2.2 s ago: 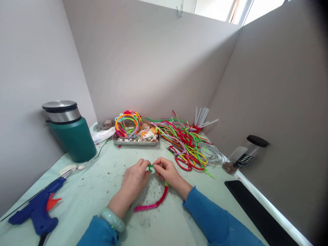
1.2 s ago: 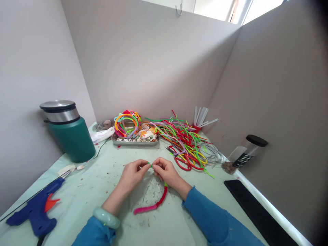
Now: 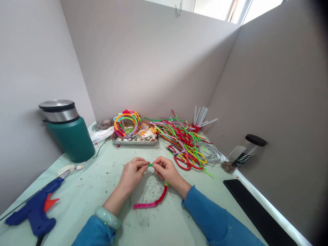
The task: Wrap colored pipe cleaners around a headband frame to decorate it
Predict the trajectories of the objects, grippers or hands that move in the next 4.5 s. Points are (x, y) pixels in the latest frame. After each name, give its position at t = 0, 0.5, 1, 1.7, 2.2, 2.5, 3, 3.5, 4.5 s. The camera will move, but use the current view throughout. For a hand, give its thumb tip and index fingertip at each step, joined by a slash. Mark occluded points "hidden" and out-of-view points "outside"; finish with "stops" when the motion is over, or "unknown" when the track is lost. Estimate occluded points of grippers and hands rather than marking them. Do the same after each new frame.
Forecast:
left hand: (147, 165)/(151, 165) (147, 165)/(149, 167) (149, 170)/(148, 172) (147, 168)/(148, 169) (150, 166)/(149, 172) (148, 167)/(146, 172) stops
right hand: (154, 165)/(154, 166) (154, 165)/(154, 166) (153, 166)/(154, 166) (153, 165)/(153, 167) (153, 166)/(153, 167) (152, 167)/(153, 169) (152, 166)/(153, 168) (153, 166)/(153, 168) (175, 151)/(175, 151)

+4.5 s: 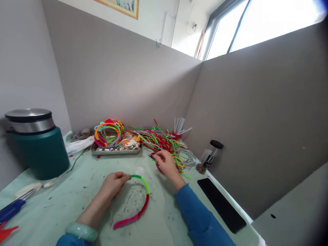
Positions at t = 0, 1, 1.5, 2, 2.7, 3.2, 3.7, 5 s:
headband partly wrapped in pipe cleaners: hidden (148, 198) (148, 196) (148, 197) (146, 204) (145, 198) stops
light green pipe cleaner: hidden (185, 143) (152, 162) (137, 160) (160, 150) (156, 155) stops
right hand: (156, 157)/(156, 158) (185, 148)/(184, 149) (151, 163)/(152, 165) (134, 162)/(137, 165) (161, 145)/(159, 147) (169, 149)/(168, 151) (178, 145)/(177, 144) (171, 146)/(171, 150)

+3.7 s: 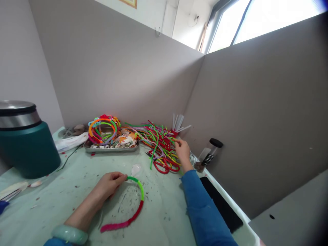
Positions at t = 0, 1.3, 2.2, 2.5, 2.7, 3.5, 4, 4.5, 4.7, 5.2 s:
pale pink pipe cleaner: hidden hidden hidden hidden hidden (135, 149) (136, 157) (120, 178) (122, 181) (114, 188)
left hand: (130, 174)/(126, 182) (129, 174)/(126, 182) (129, 176)/(125, 184) (128, 176)/(125, 184) (128, 176)/(126, 184) (126, 169)/(129, 172) (129, 172)/(133, 176) (126, 169)/(129, 174) (128, 173)/(130, 181) (125, 170)/(123, 176)
right hand: (177, 143)/(175, 142) (169, 145)/(168, 148) (166, 144)/(169, 143) (145, 138)/(144, 139) (144, 139)/(143, 139) (138, 141)/(138, 144) (143, 143)/(143, 146) (126, 156)/(126, 157) (128, 154)/(129, 157) (122, 161)/(122, 164)

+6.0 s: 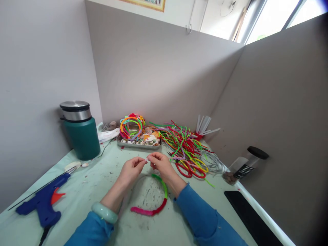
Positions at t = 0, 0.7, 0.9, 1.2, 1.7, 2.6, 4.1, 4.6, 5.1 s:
right hand: (150, 157)/(149, 159) (147, 163)/(145, 166) (150, 164)/(147, 168) (152, 156)/(150, 159) (150, 160)/(151, 163) (150, 156)/(149, 160) (149, 156)/(150, 160) (149, 159)/(149, 161) (154, 153)/(152, 156)

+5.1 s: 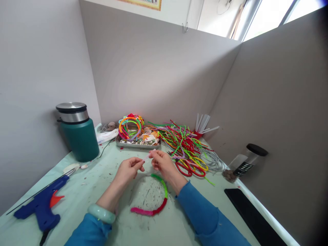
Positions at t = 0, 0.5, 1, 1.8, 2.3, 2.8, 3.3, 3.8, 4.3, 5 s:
left hand: (146, 161)/(145, 164) (145, 161)/(144, 166) (147, 163)/(146, 168) (147, 166)/(145, 171) (149, 165)/(150, 168) (147, 163)/(145, 166) (147, 163)/(148, 168) (144, 163)/(146, 163) (146, 164)/(146, 167) (143, 162)/(144, 162)
right hand: (153, 153)/(151, 155) (149, 156)/(149, 158) (152, 153)/(151, 155) (149, 158)/(148, 161) (155, 151)/(152, 152) (149, 156)/(150, 160) (153, 153)/(151, 154) (148, 156)/(149, 162) (147, 158)/(149, 163) (149, 156)/(151, 161)

